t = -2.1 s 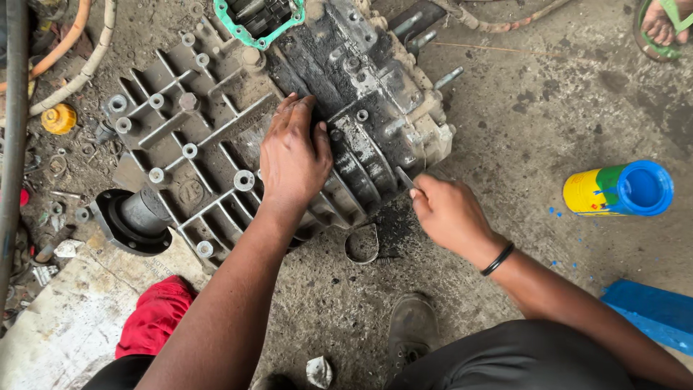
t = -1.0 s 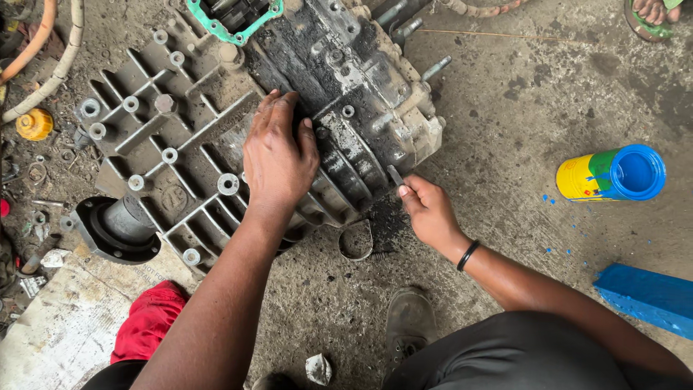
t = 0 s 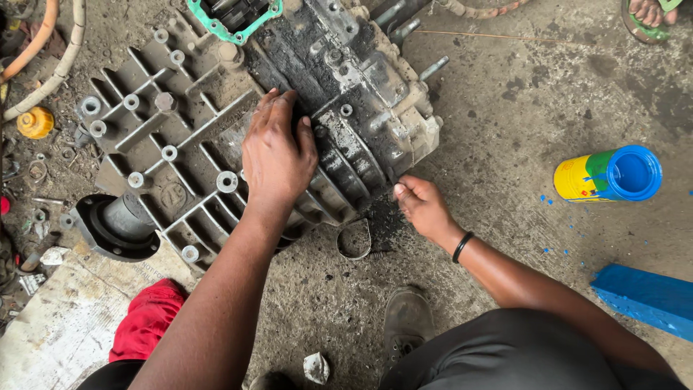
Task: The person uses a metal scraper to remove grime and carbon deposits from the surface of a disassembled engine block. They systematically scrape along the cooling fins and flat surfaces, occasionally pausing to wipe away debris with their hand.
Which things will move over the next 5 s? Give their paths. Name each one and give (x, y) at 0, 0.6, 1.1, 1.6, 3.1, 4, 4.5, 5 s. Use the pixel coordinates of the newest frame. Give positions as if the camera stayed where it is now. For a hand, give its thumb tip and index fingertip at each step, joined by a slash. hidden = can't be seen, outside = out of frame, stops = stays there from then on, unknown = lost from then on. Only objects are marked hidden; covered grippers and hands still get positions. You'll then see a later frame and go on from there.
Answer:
thin metal scraper: (394, 180) (396, 175) (394, 173) (393, 170) (407, 170) (402, 176) (402, 169) (398, 152)
right hand: (395, 188)/(396, 201) (399, 182)/(404, 191) (390, 177)/(392, 188) (397, 176)/(400, 189) (415, 183)/(417, 195) (409, 183)/(411, 193) (408, 180)/(410, 177) (403, 162)/(408, 167)

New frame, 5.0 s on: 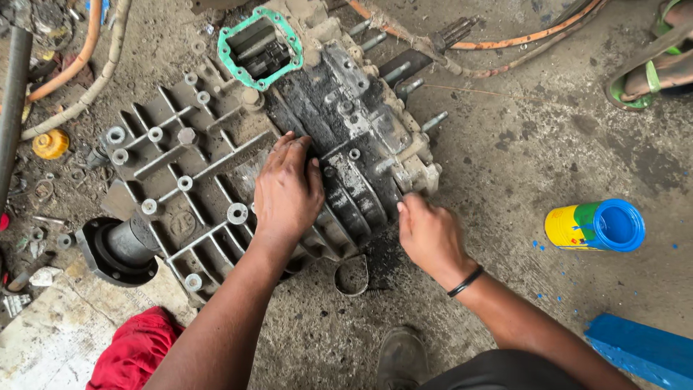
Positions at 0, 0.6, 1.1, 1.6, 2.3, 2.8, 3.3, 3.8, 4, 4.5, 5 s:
thin metal scraper: (397, 196) (393, 193) (386, 200) (406, 195) (406, 196) (391, 202) (395, 193) (371, 184) (382, 206) (403, 192) (396, 193)
right hand: (402, 206)/(406, 211) (396, 204)/(400, 209) (391, 213)/(391, 217) (410, 202)/(413, 210) (412, 204)/(413, 207) (394, 211)/(403, 221) (404, 205)/(405, 211) (375, 194)/(380, 206) (391, 215)/(392, 222) (409, 200)/(414, 209) (404, 201)/(407, 206)

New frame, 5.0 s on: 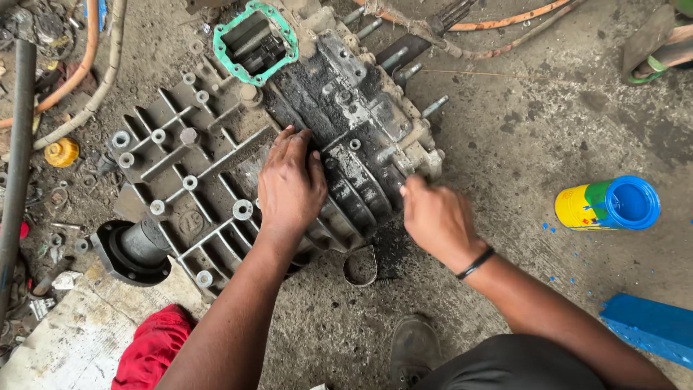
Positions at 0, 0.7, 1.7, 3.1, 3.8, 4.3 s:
thin metal scraper: (400, 182) (392, 187) (409, 192) (399, 205) (408, 218) (402, 226)
right hand: (408, 190)/(412, 195) (402, 197)/(402, 202) (416, 198)/(417, 197) (407, 216)/(408, 226) (409, 220)/(415, 241) (403, 228)/(410, 246)

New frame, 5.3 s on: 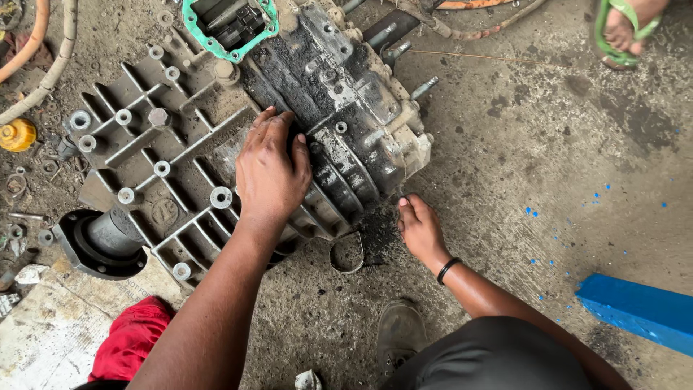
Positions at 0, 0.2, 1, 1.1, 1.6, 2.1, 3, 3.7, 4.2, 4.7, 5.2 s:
thin metal scraper: (402, 195) (403, 191) (377, 209) (400, 196) (395, 195) (376, 209) (364, 224) (393, 204) (376, 223) (380, 204) (380, 206)
right hand: (401, 200)/(398, 213) (406, 196)/(405, 209) (376, 217)/(377, 222) (396, 206)/(391, 212) (391, 202)/(387, 213) (378, 220)/(369, 221) (366, 235)/(360, 239) (391, 210)/(387, 226) (381, 231)/(382, 234) (382, 211)/(385, 216) (393, 210)/(393, 213)

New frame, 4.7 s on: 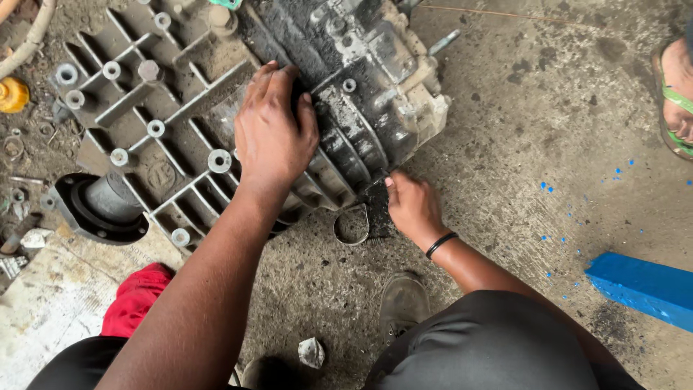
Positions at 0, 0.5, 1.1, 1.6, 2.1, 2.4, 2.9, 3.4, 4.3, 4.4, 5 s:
thin metal scraper: (387, 175) (386, 177) (391, 175) (380, 187) (374, 185) (372, 179) (378, 179) (378, 182) (375, 179) (378, 184) (394, 177)
right hand: (388, 182)/(392, 188) (400, 182)/(399, 184) (397, 182)/(400, 186) (383, 192)/(387, 201) (379, 194)/(383, 196) (381, 192)/(384, 193) (382, 185)/(389, 189) (386, 191)/(388, 191) (379, 185)/(384, 187) (380, 189)/(384, 190) (399, 184)/(400, 181)

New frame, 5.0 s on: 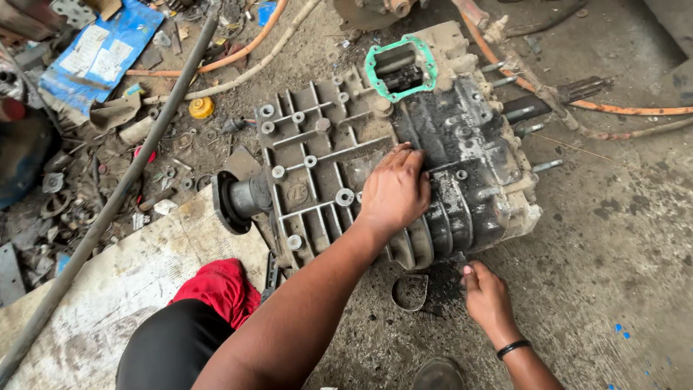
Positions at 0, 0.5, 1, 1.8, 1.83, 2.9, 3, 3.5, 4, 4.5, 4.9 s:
thin metal scraper: (463, 261) (452, 261) (449, 267) (444, 268) (444, 268) (451, 263) (446, 267) (447, 267) (441, 269) (447, 254) (445, 257)
right hand: (467, 269)/(467, 267) (452, 263)/(450, 278) (451, 265)/(449, 278) (449, 264)/(449, 283) (450, 265)/(448, 283) (451, 267)/(447, 280) (449, 266)/(448, 282) (455, 261)/(456, 281) (447, 263)/(444, 280) stops

